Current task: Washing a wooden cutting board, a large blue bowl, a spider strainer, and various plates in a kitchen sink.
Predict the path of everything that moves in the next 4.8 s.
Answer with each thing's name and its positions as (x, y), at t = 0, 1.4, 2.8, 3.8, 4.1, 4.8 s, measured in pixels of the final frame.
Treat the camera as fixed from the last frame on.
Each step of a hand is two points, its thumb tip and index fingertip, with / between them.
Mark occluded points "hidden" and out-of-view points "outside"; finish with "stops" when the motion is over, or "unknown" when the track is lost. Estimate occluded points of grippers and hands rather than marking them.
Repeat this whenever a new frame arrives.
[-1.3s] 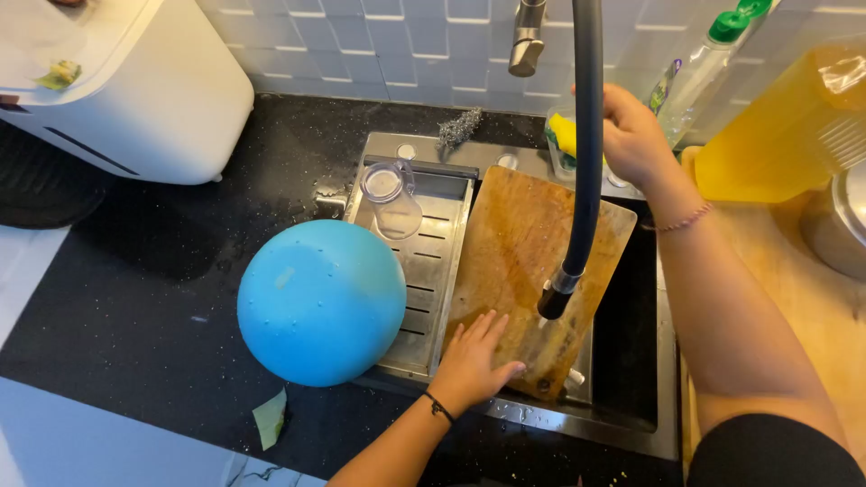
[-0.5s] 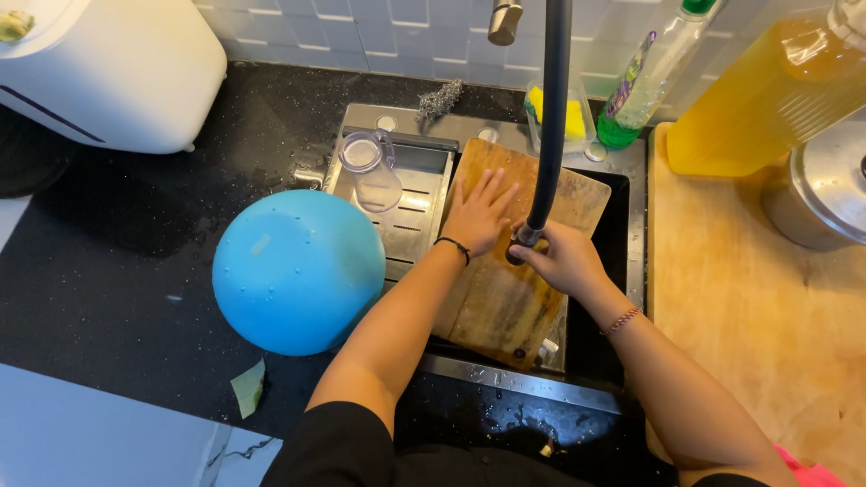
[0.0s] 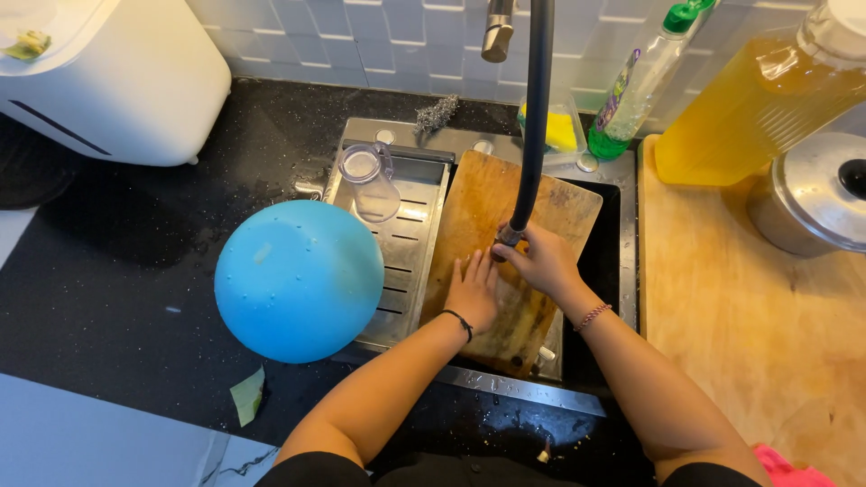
yellow sponge: (556, 130) (556, 130) (556, 130) hidden hidden (540, 96)
black flexible faucet: (536, 129) (542, 101) (526, 108) stops
left hand: (495, 292)/(491, 254) (252, 315)/(219, 300) (408, 375)/(393, 348) (409, 375)/(401, 349) stops
right hand: (496, 248)/(505, 229) (506, 256)/(504, 232) (504, 5)/(504, 15) (517, 126)/(518, 120) (524, 125)/(529, 124) (545, 117)/(552, 108)

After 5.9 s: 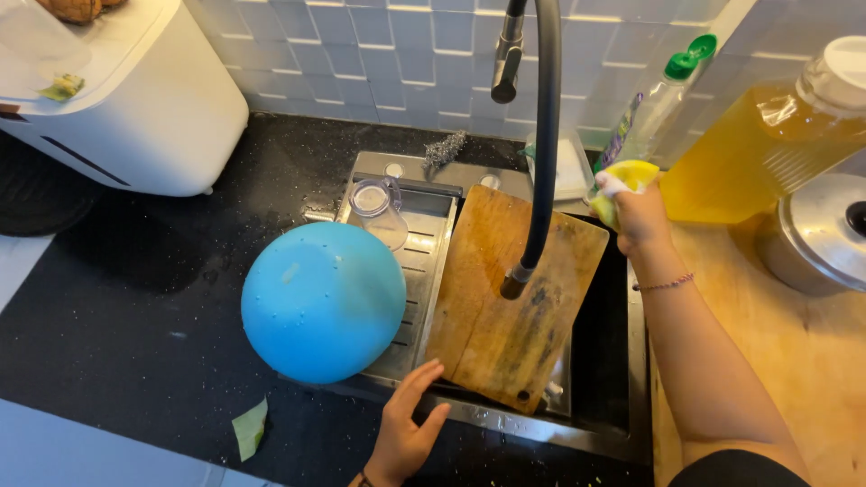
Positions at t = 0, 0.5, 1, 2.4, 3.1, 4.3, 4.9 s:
wooden cutting board with hole: (511, 298) (511, 298) (511, 298) (709, 268) (797, 349) (638, 472) (608, 462)
yellow sponge: (621, 187) (590, 305) (578, 300) (764, 344) outside outside (716, 411)
black flexible faucet: (547, 142) (547, 142) (538, 150) (515, 193) (526, 212) stops
left hand: (443, 405)/(439, 369) (525, 325)/(502, 272) (544, 285)/(531, 281) (508, 290)/(494, 282) (509, 348)/(471, 302) (520, 463)/(548, 454) (495, 483)/(530, 457)
right hand: (600, 179)/(605, 173) (576, 289)/(577, 283) (560, 286)/(564, 282) (746, 308)/(778, 316) outside outside (673, 418)/(665, 372)

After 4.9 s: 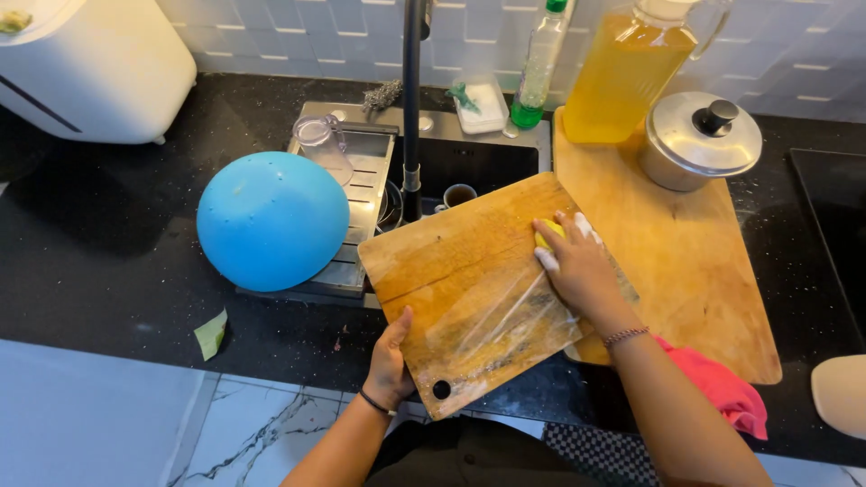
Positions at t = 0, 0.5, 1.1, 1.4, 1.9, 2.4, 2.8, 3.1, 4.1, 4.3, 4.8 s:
wooden cutting board with hole: (487, 291) (443, 300) (441, 300) (428, 297) (437, 286) (450, 287) (485, 299) (472, 301) (482, 279) (485, 278) (498, 283)
yellow sponge: (549, 234) (489, 206) (420, 262) (490, 233) (505, 250) (510, 218) (429, 226) (482, 214) (540, 267) (484, 311) (439, 263)
left hand: (404, 311)/(435, 301) (356, 324)/(391, 309) (355, 322)/(389, 309) (345, 323)/(378, 305) (353, 317)/(388, 299) (371, 315)/(403, 301) (407, 334)/(428, 316) (395, 336)/(413, 315) (408, 317)/(428, 303) (408, 317)/(436, 301) (419, 317)/(439, 302)
right hand: (533, 257)/(529, 228) (468, 226)/(466, 199) (408, 289)/(404, 255) (482, 250)/(478, 226) (497, 270)/(491, 242) (487, 246)/(484, 217) (427, 254)/(414, 224) (468, 229)/(473, 198) (528, 289)/(534, 250) (479, 341)/(469, 302) (446, 271)/(439, 233)

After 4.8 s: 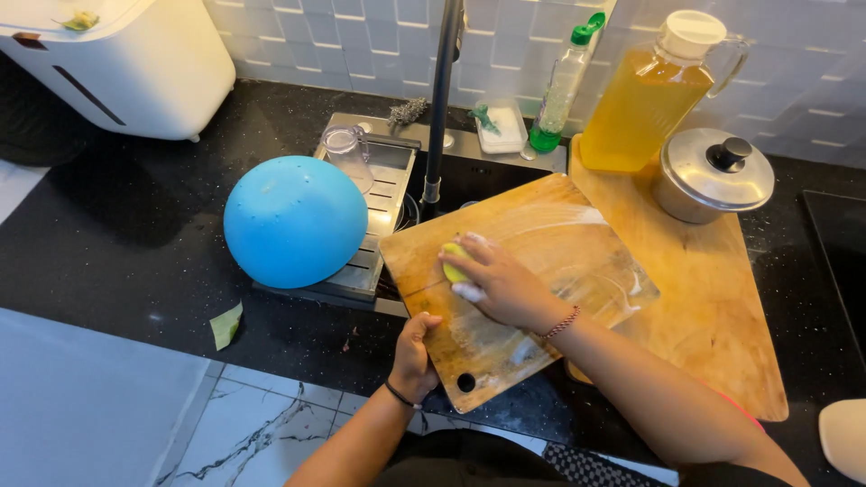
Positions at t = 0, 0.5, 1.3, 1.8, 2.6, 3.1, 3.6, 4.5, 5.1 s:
wooden cutting board with hole: (514, 287) (571, 300) (553, 293) (522, 284) (519, 269) (511, 289) (510, 298) (527, 279) (563, 269)
yellow sponge: (457, 264) (450, 286) (549, 265) (522, 275) (543, 314) (615, 253) (586, 190) (608, 314) (677, 247)
left hand: (435, 317)/(454, 303) (473, 307)/(496, 300) (455, 291)/(489, 285) (432, 298)/(464, 290) (428, 281)/(463, 267) (419, 290)/(457, 278) (421, 296)/(460, 285) (429, 273)/(467, 263) (413, 298)/(405, 303)
right hand: (464, 271)/(459, 234) (454, 312)/(435, 291) (544, 289)/(535, 253) (515, 298)/(510, 262) (543, 334)/(534, 299) (604, 271)/(605, 241) (567, 203)/(569, 175) (594, 340)/(597, 303) (676, 272)/(667, 236)

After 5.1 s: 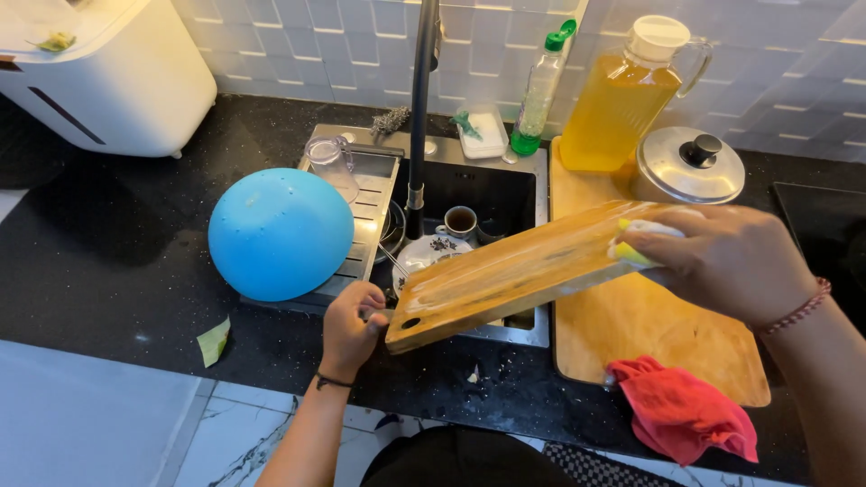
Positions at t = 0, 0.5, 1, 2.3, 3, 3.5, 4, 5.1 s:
wooden cutting board with hole: (534, 271) (475, 255) (469, 238) (521, 261) (543, 277) (540, 281) (546, 279) (586, 286)
yellow sponge: (639, 246) (603, 159) (420, 273) (583, 271) (489, 296) (505, 297) (540, 314) (733, 361)
left hand: (393, 306)/(387, 312) (396, 327)/(398, 291) (363, 302)/(378, 281) (417, 281)/(434, 269) (431, 278)/(454, 272) (432, 270)/(457, 267) (437, 266)/(462, 268) (480, 247)/(502, 258)
right hand: (639, 269)/(629, 236) (598, 210)/(594, 164) (419, 292)/(411, 251) (579, 291)/(580, 256) (488, 323)/(473, 292) (503, 316)/(499, 283) (541, 337)/(537, 304) (719, 373)/(734, 348)

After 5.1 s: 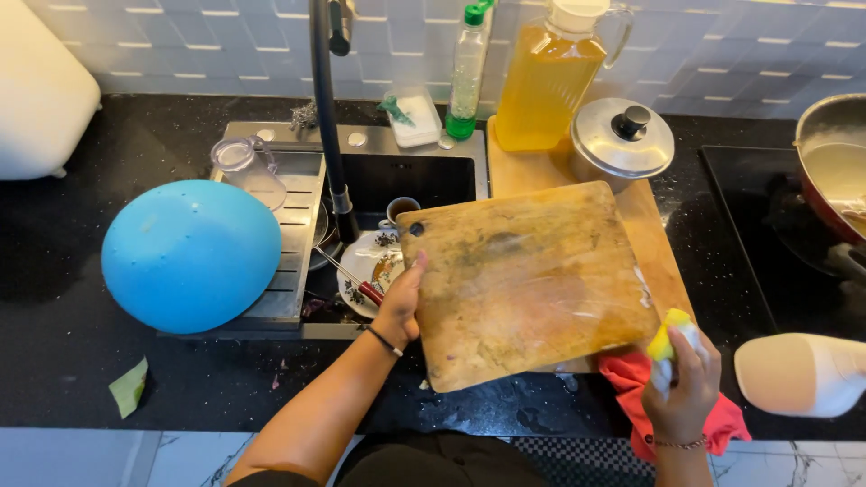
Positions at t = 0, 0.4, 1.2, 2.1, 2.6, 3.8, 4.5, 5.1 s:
wooden cutting board with hole: (528, 284) (542, 282) (521, 286) (448, 299) stops
large blue bowl: (191, 256) (191, 256) (191, 256) (163, 259) (117, 249) hidden (502, 272) (472, 226)
yellow sponge: (671, 341) (644, 333) (547, 328) (263, 286) (217, 284) hidden (633, 325) (488, 346)
black flexible faucet: (326, 119) (326, 119) (326, 119) (326, 119) (326, 119) (332, 104) (357, 84) (361, 75)
left hand: (421, 249)/(447, 256) (456, 241)/(476, 249) (453, 256)/(463, 262) (58, 270)/(67, 254) outside/(19, 271) (359, 183)/(354, 173) (379, 152)/(378, 148) (380, 256)/(398, 230)
right hand: (660, 353)/(671, 329) (640, 349)/(648, 330) (546, 321)/(539, 302) (245, 264)/(251, 272) (194, 274)/(186, 261) unknown

